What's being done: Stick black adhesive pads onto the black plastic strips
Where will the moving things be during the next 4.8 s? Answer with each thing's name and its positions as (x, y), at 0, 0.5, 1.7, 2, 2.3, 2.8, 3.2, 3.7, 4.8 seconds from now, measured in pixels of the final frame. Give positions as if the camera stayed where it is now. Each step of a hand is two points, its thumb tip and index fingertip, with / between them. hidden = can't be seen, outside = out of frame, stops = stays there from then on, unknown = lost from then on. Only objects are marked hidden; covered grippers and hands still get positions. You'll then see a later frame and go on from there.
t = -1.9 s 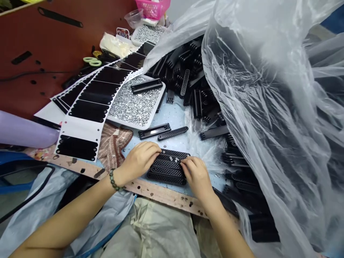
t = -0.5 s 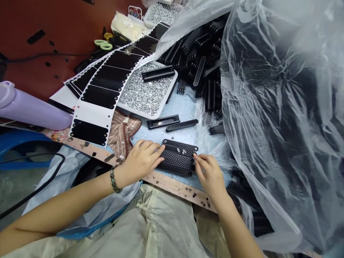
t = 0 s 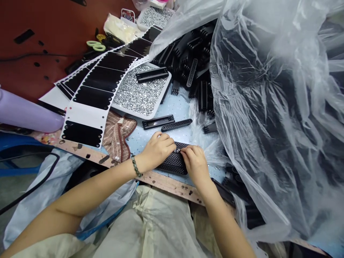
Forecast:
left hand: (175, 148)/(173, 150) (178, 150)/(178, 149) (151, 162)/(157, 154) (159, 160)/(164, 153) (179, 152)/(179, 152) (161, 165)/(167, 159) (153, 168)/(158, 161) (154, 172)/(160, 161) (152, 165)/(158, 163)
right hand: (183, 153)/(180, 152) (185, 161)/(182, 158) (189, 166)/(185, 160) (190, 162)/(185, 155) (185, 153)/(181, 150) (188, 169)/(185, 166) (191, 171)/(187, 167) (192, 169)/(188, 169) (184, 177)/(184, 174)

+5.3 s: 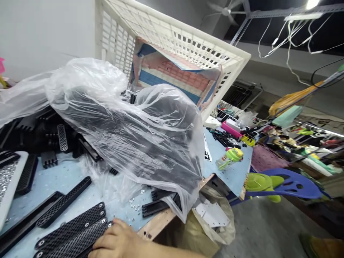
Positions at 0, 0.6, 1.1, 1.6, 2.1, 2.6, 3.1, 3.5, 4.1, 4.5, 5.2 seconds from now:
black plastic lattice strip: outside outside outside outside outside outside outside outside outside outside (86, 257)
black plastic lattice strip: (83, 246) (83, 246) (83, 246) (75, 253) (78, 249) (78, 249) (78, 249) (78, 249) (78, 249) (78, 249) (84, 247)
black plastic lattice strip: (75, 240) (75, 240) (75, 240) (70, 244) (74, 242) (74, 242) (74, 242) (74, 242) (74, 242) (74, 242) (83, 237)
black plastic lattice strip: (73, 232) (73, 232) (73, 232) (69, 234) (74, 231) (74, 231) (74, 231) (74, 231) (74, 231) (74, 231) (81, 229)
black plastic lattice strip: (70, 224) (70, 224) (70, 224) (71, 224) (72, 223) (72, 223) (72, 223) (72, 223) (72, 223) (72, 223) (78, 221)
right hand: outside/(92, 257) (101, 256)/(91, 254) outside (86, 227)/(83, 227) (110, 241)/(106, 243) (110, 243)/(105, 246) (104, 250)/(97, 252) (110, 245)/(106, 248) (117, 247)/(104, 249) (115, 247)/(103, 250) (102, 253)/(90, 211)

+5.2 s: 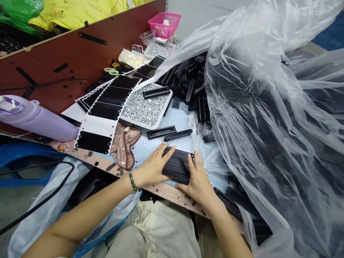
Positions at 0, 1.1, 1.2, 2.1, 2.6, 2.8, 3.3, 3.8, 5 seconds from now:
white backing sheet of black adhesive pads: (105, 111) (112, 110) (108, 111) (140, 133) (138, 133) (134, 142) (134, 142) (134, 142) (139, 139)
black plastic lattice strip: (175, 176) (168, 174) (168, 174) (168, 174) (168, 174) (168, 174) (168, 174) (169, 176) (170, 180)
black plastic lattice strip: (176, 170) (168, 165) stops
black adhesive pad: hidden hidden hidden (136, 144) (176, 151) (171, 172) (166, 172) (170, 173) (170, 179)
left hand: (170, 177)/(174, 147) (91, 115)/(91, 117) (88, 112)/(89, 113) (124, 149)/(127, 152) (123, 142)/(117, 129) (147, 170)/(153, 162) (156, 173)/(160, 168) (158, 170)/(163, 169) (119, 147)/(121, 148)
right hand: (179, 182)/(188, 154) (174, 162)/(176, 144) (168, 157)/(169, 139) (127, 150)/(121, 144) (173, 153)/(171, 145) (169, 175)/(166, 171) (164, 174)/(161, 171) (179, 177)/(179, 179) (131, 149)/(127, 143)

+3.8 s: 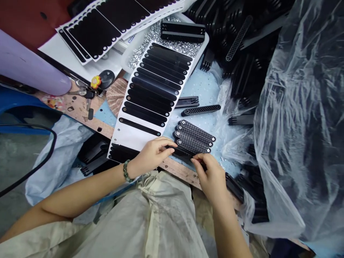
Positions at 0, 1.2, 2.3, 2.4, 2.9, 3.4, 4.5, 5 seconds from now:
white backing sheet of black adhesive pads: (146, 111) (152, 107) (159, 110) stops
black adhesive pad: hidden (141, 116) (185, 146) (185, 146) (190, 147) stops
left hand: (173, 149)/(178, 149) (128, 115)/(130, 117) (175, 143)/(185, 141) (176, 143)/(187, 141) (181, 145)/(185, 143) (184, 147)/(185, 147) (172, 145)/(174, 136) (143, 123)/(146, 118)
right hand: (196, 161)/(195, 162) (144, 120)/(138, 111) (188, 149)/(183, 147) (187, 149)/(183, 147) (192, 152)/(194, 146) (198, 152)/(197, 154) (200, 153)/(211, 153) (158, 122)/(152, 114)

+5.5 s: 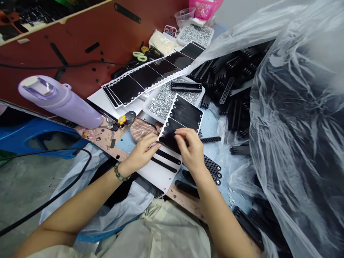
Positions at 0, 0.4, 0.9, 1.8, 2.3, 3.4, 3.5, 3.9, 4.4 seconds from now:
white backing sheet of black adhesive pads: (171, 142) (164, 140) (160, 137) (160, 137) (160, 137) (167, 141) (173, 137) stops
black plastic lattice strip: (211, 175) (211, 175) (211, 175) (204, 169) (207, 169) (201, 163) stops
black plastic lattice strip: (212, 168) (212, 168) (212, 168) (212, 168) (212, 168) (212, 168) (212, 168) (212, 168) (203, 153)
black adhesive pad: (176, 139) (205, 133) (195, 163) (201, 167) (205, 168) (201, 162) stops
black adhesive pad: hidden hidden hidden hidden hidden (224, 141) (233, 148) (200, 155) (200, 153)
left hand: (161, 143)/(163, 148) (154, 134)/(156, 130) (186, 161)/(192, 158) (193, 164)/(193, 164) (194, 166)/(198, 159) (157, 130)/(156, 125) (162, 136)/(162, 122) (192, 153)/(198, 150) (197, 155)/(201, 153)
right hand: (176, 137)/(172, 135) (215, 130)/(209, 128) (195, 166)/(192, 164) (212, 173)/(211, 175) (211, 171)/(219, 172) (234, 135)/(233, 131) (226, 149)/(228, 144) (203, 160)/(198, 155) (201, 160)/(196, 155)

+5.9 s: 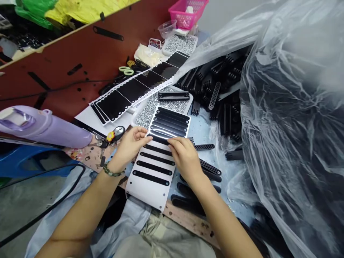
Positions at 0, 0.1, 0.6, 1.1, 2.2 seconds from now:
black plastic lattice strip: (209, 167) (209, 167) (209, 167) (209, 167) (205, 160)
black adhesive pad: (163, 140) (163, 140) (229, 147) (195, 159) (199, 160)
left hand: (153, 137)/(149, 133) (156, 139)/(153, 139) (153, 131)/(149, 122) (185, 156)/(190, 148) (191, 158)/(194, 157)
right hand: (172, 146)/(166, 141) (162, 141)/(158, 136) (236, 139)/(237, 136) (196, 160)/(192, 156) (211, 164)/(209, 166)

